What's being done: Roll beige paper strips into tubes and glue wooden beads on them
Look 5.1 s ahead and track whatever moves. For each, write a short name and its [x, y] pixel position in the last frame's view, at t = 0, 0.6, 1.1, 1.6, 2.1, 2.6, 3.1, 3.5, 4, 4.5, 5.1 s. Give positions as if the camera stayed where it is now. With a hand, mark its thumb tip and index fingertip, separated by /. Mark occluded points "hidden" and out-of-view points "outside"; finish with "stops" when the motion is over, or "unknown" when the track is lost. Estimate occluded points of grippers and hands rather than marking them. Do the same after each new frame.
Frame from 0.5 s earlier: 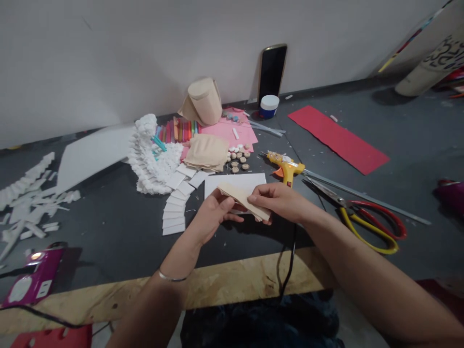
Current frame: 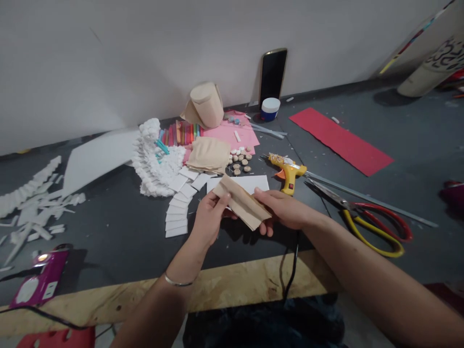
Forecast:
beige paper strip: [241, 202] [239, 200] [240, 203] [249, 217] [233, 196] [250, 249] [255, 242] stops
beige paper strip: [243, 204] [240, 201] [241, 206] [256, 215] [252, 167] stops
left hand: [231, 192]/[231, 191] [229, 192]/[223, 189] [232, 194]/[223, 184] [241, 207]/[248, 202] [228, 196]/[225, 195] [247, 260]/[248, 259] [244, 256]/[246, 253] [231, 250]/[234, 252] [227, 244]/[227, 248] [227, 242]/[225, 249] [227, 243]/[234, 241]
right hand: [251, 191]/[247, 216] [250, 192]/[249, 203] [247, 200]/[252, 208] [248, 200]/[252, 210] [286, 164]/[281, 170] [308, 260]/[309, 259] [275, 248]/[270, 246] [278, 244]/[276, 245] [273, 238]/[280, 243] [273, 235]/[284, 244] [272, 235]/[283, 229]

